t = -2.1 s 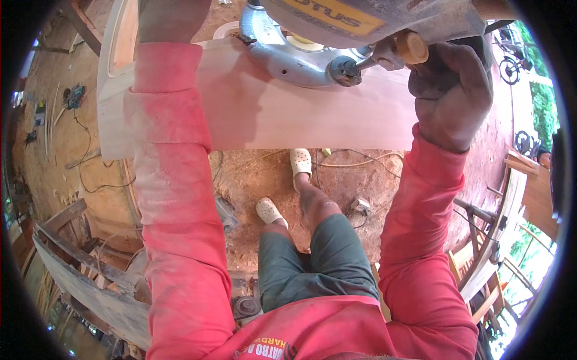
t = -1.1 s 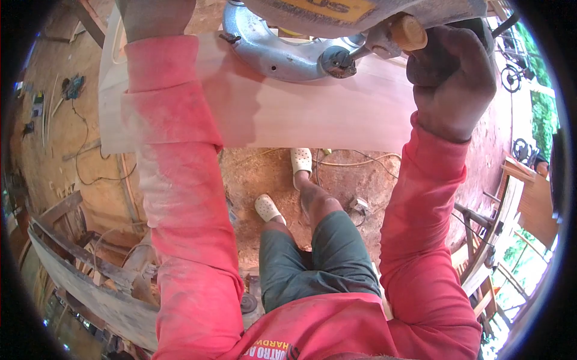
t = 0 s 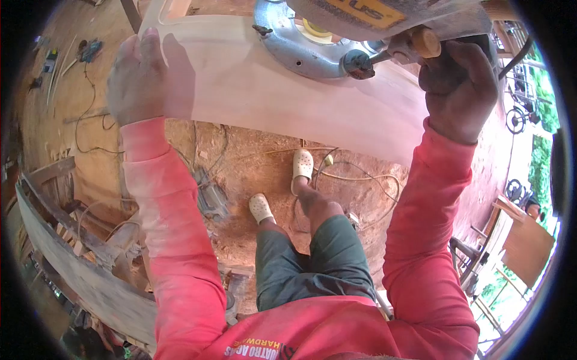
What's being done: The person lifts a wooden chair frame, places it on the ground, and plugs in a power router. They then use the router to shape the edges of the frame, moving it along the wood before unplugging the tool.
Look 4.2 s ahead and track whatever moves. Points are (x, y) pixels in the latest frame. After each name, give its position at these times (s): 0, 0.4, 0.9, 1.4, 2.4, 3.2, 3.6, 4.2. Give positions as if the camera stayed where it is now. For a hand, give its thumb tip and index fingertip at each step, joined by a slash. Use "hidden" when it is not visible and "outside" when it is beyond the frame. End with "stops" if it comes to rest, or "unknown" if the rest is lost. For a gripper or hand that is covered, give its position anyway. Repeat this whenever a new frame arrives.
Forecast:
grey and yellow power router: (361, 22) outside outside (168, 20) (154, 23) outside hidden outside
left hand: (159, 41)/(145, 37) (141, 48)/(136, 43) (125, 54)/(126, 48) (135, 53)/(129, 46) (122, 58)/(124, 51) (131, 43)/(129, 50) (141, 41)/(140, 36) (123, 44)/(141, 32)
right hand: (458, 47)/(450, 30) outside outside outside outside outside outside outside

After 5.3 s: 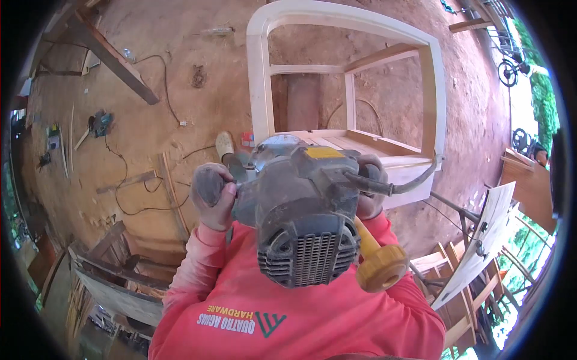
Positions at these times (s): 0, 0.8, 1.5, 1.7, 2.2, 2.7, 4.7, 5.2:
grey and yellow power router: (302, 202) (302, 179) (311, 119) (308, 99) (301, 57) (290, 41) (270, 52) (272, 48)
left hand: (232, 185)/(223, 174) (228, 161)/(218, 149) (215, 101)/(210, 89) (214, 91)/(210, 79) (217, 61)/(212, 53) (215, 36)/(216, 32) outside unknown
right hand: (337, 176)/(353, 166) (347, 153)/(356, 142) (341, 117)/(344, 107) (344, 102)/(346, 92) (349, 65)/(348, 57) (350, 47)/(345, 43) (331, 1)/outside unknown

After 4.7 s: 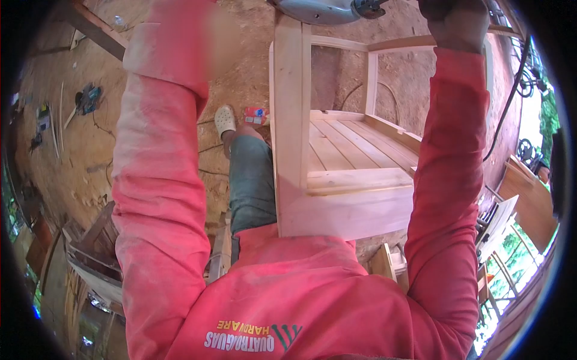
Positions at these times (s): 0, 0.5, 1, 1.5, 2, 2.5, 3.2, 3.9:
grey and yellow power router: (325, 9) (327, 4) (328, 0) outside outside outside outside (512, 117)

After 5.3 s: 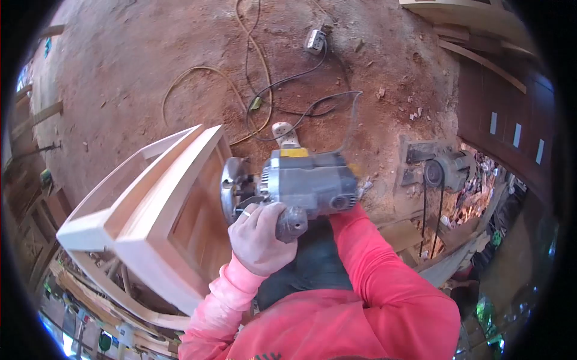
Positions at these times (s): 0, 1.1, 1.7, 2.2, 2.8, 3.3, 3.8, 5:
grey and yellow power router: (298, 184) (283, 110) (286, 115) (284, 113) (282, 116) (276, 100) (307, 144) (119, 324)
grey power plug: (323, 37) (319, 52) (324, 60) (319, 60) (317, 62) (303, 62) (303, 62) hidden
left hand: (290, 227)/(284, 208) (280, 134)/(276, 125) (280, 139)/(276, 130) (280, 137)/(277, 127) (280, 139)/(276, 130) (276, 128)/(269, 115) (212, 211)/(175, 184) (142, 341)/(136, 337)
right hand: (319, 178)/(315, 182) (321, 55)/(321, 52) (323, 65)/(325, 67) (320, 66)/(324, 67) (318, 67)/(320, 68) (325, 120)/(322, 126) (314, 140)/(312, 144) (106, 307)/(104, 301)

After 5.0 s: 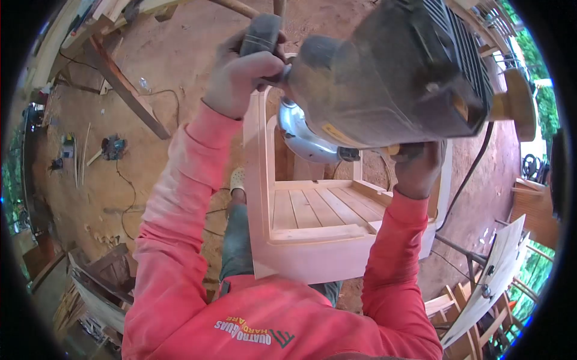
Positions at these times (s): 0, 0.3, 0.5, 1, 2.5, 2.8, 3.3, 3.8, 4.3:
grey and yellow power router: (383, 85) (309, 84) (290, 108) (286, 121) (267, 71) (266, 76) (274, 81) (292, 77) (319, 72)
left hand: (275, 61)/(282, 44) (201, 73)/(219, 73) (202, 91)/(212, 72) (194, 94)/(203, 90) (191, 63)/(199, 58) (196, 53)/(204, 46) (195, 39)/(211, 47) (217, 25)/(222, 30) (228, 14)/(236, 17)
right hand: (428, 128)/(419, 114) (382, 95)/(364, 93) (373, 100)/(357, 96) (365, 107)/(356, 118) (340, 53)/(338, 67) (346, 43)/(327, 55) (355, 35)/(342, 48) (374, 40)/(361, 48) (400, 52)/(389, 59)

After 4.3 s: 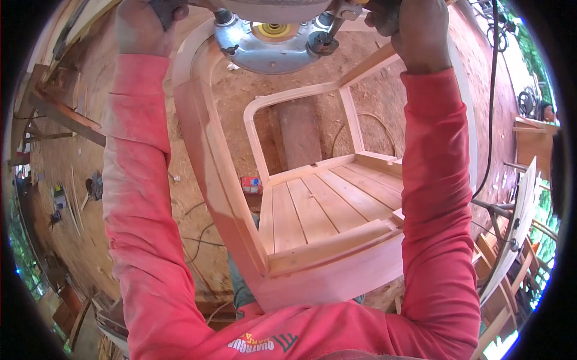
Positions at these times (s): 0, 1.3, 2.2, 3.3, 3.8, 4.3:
grey and yellow power router: (275, 22) (378, 16) (429, 35) hidden hidden hidden
right hand: outside (468, 6)/(453, 2) (493, 30)/(477, 30) unknown

